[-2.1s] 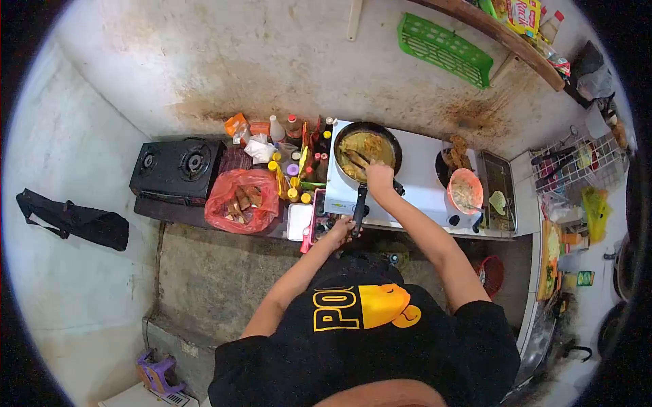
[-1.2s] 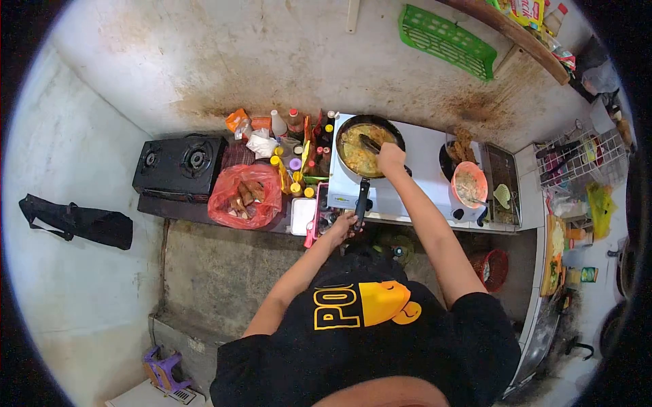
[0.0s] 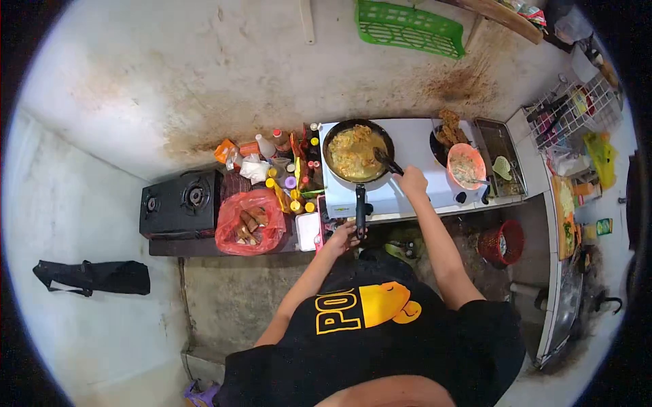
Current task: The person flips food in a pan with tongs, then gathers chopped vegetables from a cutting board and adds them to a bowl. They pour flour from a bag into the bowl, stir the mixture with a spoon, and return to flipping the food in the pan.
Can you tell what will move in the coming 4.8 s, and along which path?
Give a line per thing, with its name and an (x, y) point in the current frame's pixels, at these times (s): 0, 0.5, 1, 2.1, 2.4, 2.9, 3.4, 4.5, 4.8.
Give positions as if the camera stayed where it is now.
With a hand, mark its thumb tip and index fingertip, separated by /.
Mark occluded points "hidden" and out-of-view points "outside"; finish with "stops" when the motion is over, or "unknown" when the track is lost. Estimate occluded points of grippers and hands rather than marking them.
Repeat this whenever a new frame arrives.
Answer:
black tongs: (389, 163) (427, 172) (423, 173) (423, 184) stops
left hand: (356, 227)/(361, 222) (336, 226)/(342, 223) (309, 251)/(314, 253) (324, 288)/(319, 290) (326, 286)/(327, 285) (357, 336)/(354, 333) (486, 303)/(484, 300) (570, 206)/(577, 196) (567, 203)/(572, 196)
right hand: (391, 175)/(405, 176) (420, 184)/(428, 193) (414, 185)/(438, 186) (436, 235)/(450, 225) (424, 342)/(425, 344) (434, 357)/(433, 359) (479, 355)/(478, 355) (576, 210)/(580, 200) (569, 208)/(571, 197)

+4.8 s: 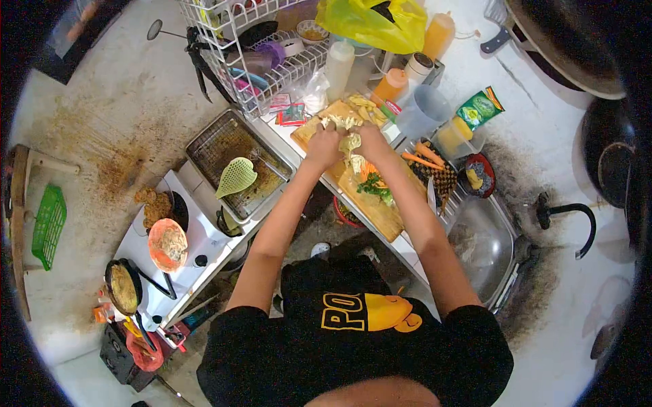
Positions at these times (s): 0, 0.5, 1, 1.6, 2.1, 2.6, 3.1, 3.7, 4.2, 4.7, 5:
handful of chopped vegetables: (346, 125) (349, 131) (349, 122) (355, 121) (363, 120) (368, 122) (403, 168) (384, 185) (383, 185) (396, 166) (333, 166)
left hand: (339, 154)/(345, 134) (338, 135)/(341, 125) (335, 128)/(333, 115) (342, 132)/(340, 120) (351, 128)/(353, 119) (365, 134)/(362, 124) (401, 180)/(399, 170) (378, 196)/(374, 185) (383, 193)/(376, 185) (395, 176)/(389, 170) (332, 179)/(321, 172)
right hand: (356, 153)/(352, 130) (356, 142)/(353, 128) (360, 129)/(362, 117) (360, 127)/(357, 118) (367, 123)/(363, 117) (373, 128)/(372, 125) (405, 177)/(404, 171) (395, 193)/(400, 182) (387, 195)/(391, 179) (401, 178)/(405, 167) (338, 178)/(340, 164)

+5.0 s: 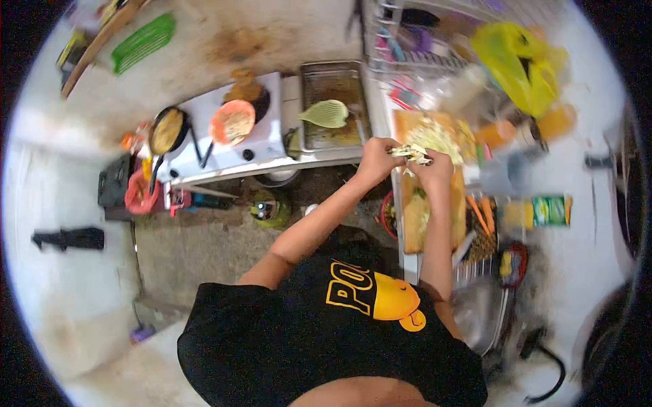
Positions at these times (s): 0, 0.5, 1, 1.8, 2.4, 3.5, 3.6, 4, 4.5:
metal spoon: hidden hidden (237, 129) (225, 118) (234, 125) (232, 119) (227, 107) (230, 119) (229, 117)
handful of chopped vegetables: (412, 154) (231, 113) (222, 122) (221, 123) (221, 123) hidden hidden hidden hidden
left hand: (404, 161)/(399, 149) (228, 119)/(227, 112) (210, 120)/(211, 116) (216, 143)/(219, 142) (228, 141)/(220, 137) stops
right hand: (409, 164)/(418, 156) (233, 111)/(234, 105) (228, 114)/(223, 109) (231, 113)/(234, 113) (242, 126)/(244, 126) (238, 116)/(241, 116) (234, 103)/(238, 103) (241, 116)/(242, 116) (236, 114)/(239, 114)

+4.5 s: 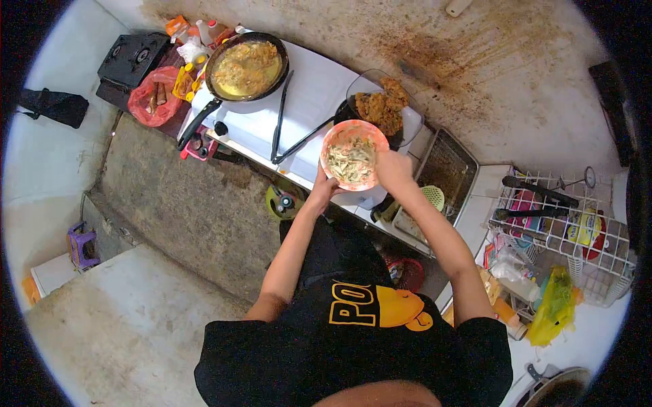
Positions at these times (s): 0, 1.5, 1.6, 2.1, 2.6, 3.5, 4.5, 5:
metal spoon: (371, 161) (377, 143) (361, 143) (363, 174) (374, 161) (354, 182) (361, 177) (367, 167)
right hand: (380, 164)/(382, 165) (389, 146)/(391, 148) (371, 148)/(370, 145) (376, 178)/(377, 175) (385, 171)/(384, 171) (359, 188)/(362, 187) (365, 187)/(367, 186) (374, 178)/(376, 178)

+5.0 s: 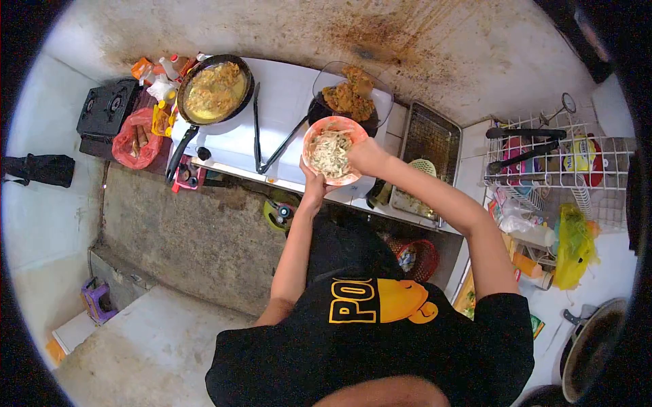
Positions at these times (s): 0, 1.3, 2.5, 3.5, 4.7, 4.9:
metal spoon: (347, 153) (357, 160) (356, 138) (358, 165) (353, 178) (353, 178)
left hand: (325, 175)/(307, 154) (327, 175)/(308, 154) (322, 176)/(306, 154) (325, 184)/(307, 163) (354, 211)/(353, 198) (390, 220)/(391, 210)
right hand: (357, 162)/(359, 161) (357, 161)/(366, 163) (372, 134)/(375, 134) (363, 174)/(360, 172) (516, 226)/(517, 230) (522, 231)/(522, 234)

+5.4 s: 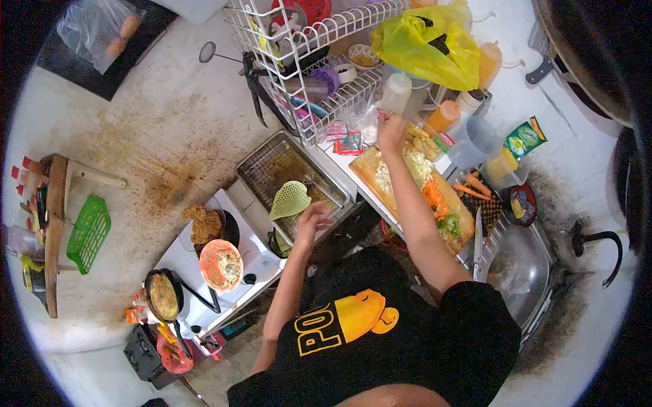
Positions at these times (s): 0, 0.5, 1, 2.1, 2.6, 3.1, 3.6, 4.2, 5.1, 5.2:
clear plastic bag of flour: (371, 128) (375, 137) (340, 173) (215, 242) (212, 249) (213, 248) (212, 249) stops
left hand: (317, 214)/(324, 202) (376, 167)/(358, 145) (357, 196)/(343, 176) (211, 309)/(210, 303) (223, 300)/(220, 296) (213, 295)/(209, 295) (206, 258)/(205, 253) (204, 256)/(207, 254) (212, 260)/(209, 255) (212, 260)/(208, 255)
right hand: (378, 114)/(383, 116) (381, 123)/(385, 120) (354, 165)/(353, 155) (218, 241)/(211, 226) (214, 247)/(207, 237) (215, 245)/(207, 233) (212, 247)/(204, 235) (207, 245)/(200, 233) stops

